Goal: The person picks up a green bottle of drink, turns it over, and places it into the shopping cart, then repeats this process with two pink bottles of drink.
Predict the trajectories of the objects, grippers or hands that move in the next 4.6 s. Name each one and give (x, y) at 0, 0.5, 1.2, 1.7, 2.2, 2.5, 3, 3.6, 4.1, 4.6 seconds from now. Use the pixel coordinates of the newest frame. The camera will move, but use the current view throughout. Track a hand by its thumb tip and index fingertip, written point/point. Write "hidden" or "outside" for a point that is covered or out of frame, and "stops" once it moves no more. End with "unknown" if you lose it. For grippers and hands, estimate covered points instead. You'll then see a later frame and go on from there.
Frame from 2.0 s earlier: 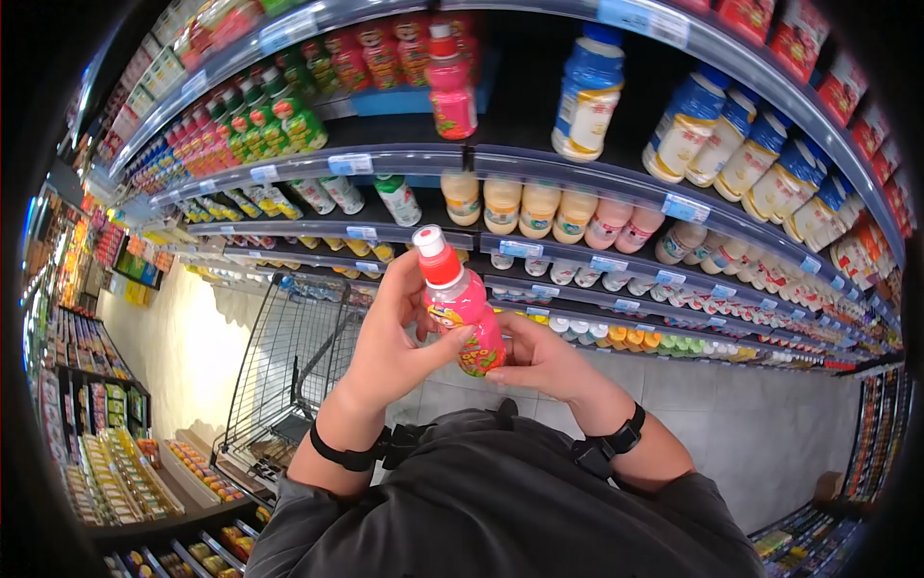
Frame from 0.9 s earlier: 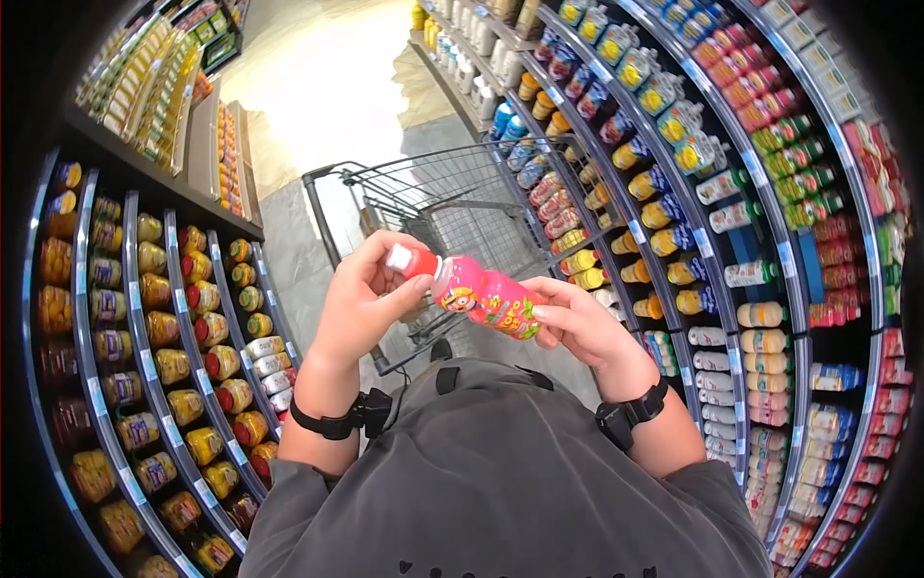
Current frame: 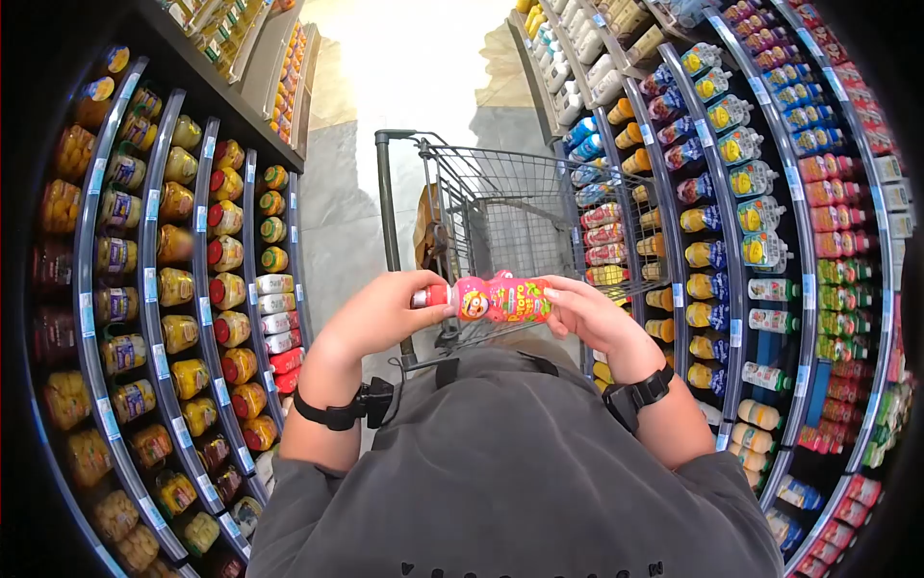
pink drink bottle with red and white cap: (488, 299) (535, 254) (500, 256) (501, 260) (503, 260) (501, 262) (501, 262) (501, 262) (501, 262) hidden
left hand: (450, 308)/(444, 296) (532, 262)/(513, 258) (510, 255)/(492, 256) (508, 263)/(488, 265) (507, 262)/(488, 263) (517, 249)/(501, 245) (458, 227)/(454, 208) (454, 258)/(449, 255) (599, 309)/(599, 300) (704, 406)/(705, 400)
right hand: (547, 287)/(523, 287) (569, 238)/(549, 238) (515, 254)/(505, 254) (513, 267)/(505, 262) (517, 268)/(508, 267) (553, 258)/(545, 259) (607, 278)/(597, 269) (630, 379)/(623, 369) (656, 446)/(653, 434) (671, 507)/(672, 498)

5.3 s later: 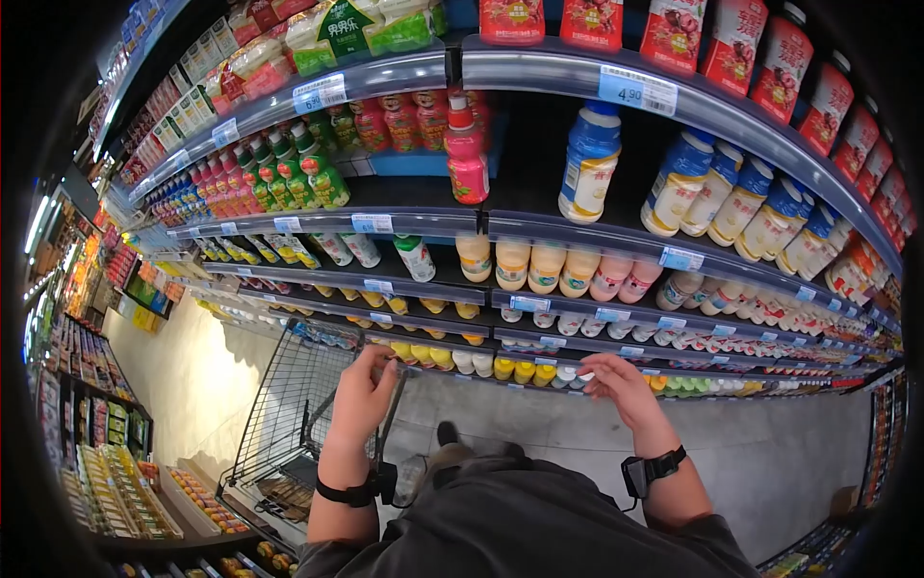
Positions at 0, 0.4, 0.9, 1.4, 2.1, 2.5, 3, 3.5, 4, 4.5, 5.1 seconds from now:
pink drink bottle with red and white cap: (465, 153) (465, 153) (465, 153) (466, 163) (473, 214) (495, 357) (448, 392) (314, 448) (235, 502) (223, 516) (235, 490)
left hand: (393, 366)/(391, 357) (399, 278)/(398, 263) (437, 179)/(433, 149) (453, 185)/(452, 155) (469, 244)/(471, 188) (500, 379)/(506, 327) (476, 429)/(454, 376) (320, 466)/(296, 427) (210, 503)/(206, 488) (210, 526)/(209, 523) (224, 500)/(226, 502)
right hand: (598, 370)/(586, 363) (553, 316)/(538, 298) (496, 222)/(498, 171) (491, 219)/(495, 173) (511, 282)/(498, 207) (541, 394)/(512, 334) (498, 437)/(474, 381) (366, 484)/(346, 450) (267, 510)/(262, 496) (241, 506)/(246, 502) (247, 466)/(255, 475)

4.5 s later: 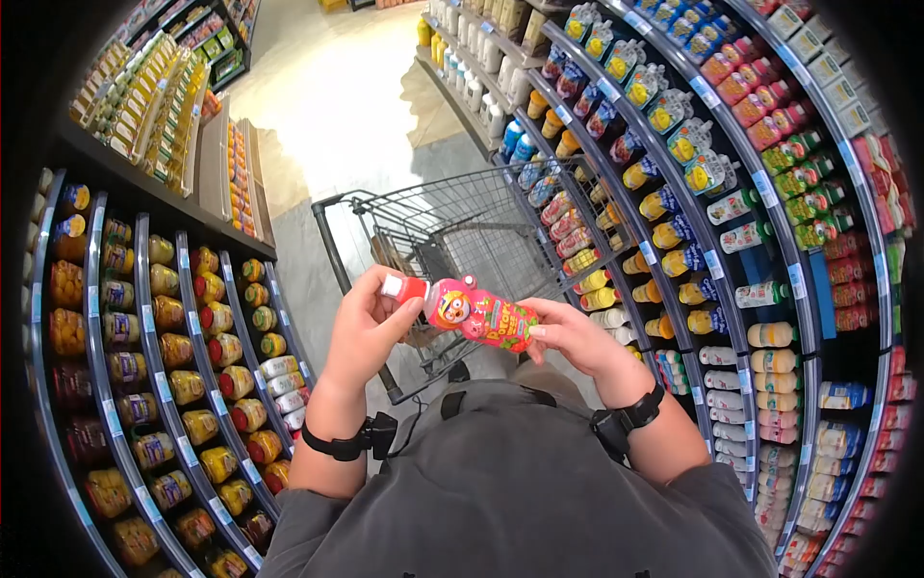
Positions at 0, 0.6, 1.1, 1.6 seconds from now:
pink drink bottle with red and white cap: (469, 311) (452, 261) (458, 238) (464, 253)
left hand: (418, 303)/(409, 290) (419, 258)/(412, 260) (456, 241)/(443, 241) (462, 264)/(451, 263)
right hand: (529, 329)/(504, 314) (497, 252)/(477, 264) (479, 253)/(472, 254) (467, 270)/(463, 264)

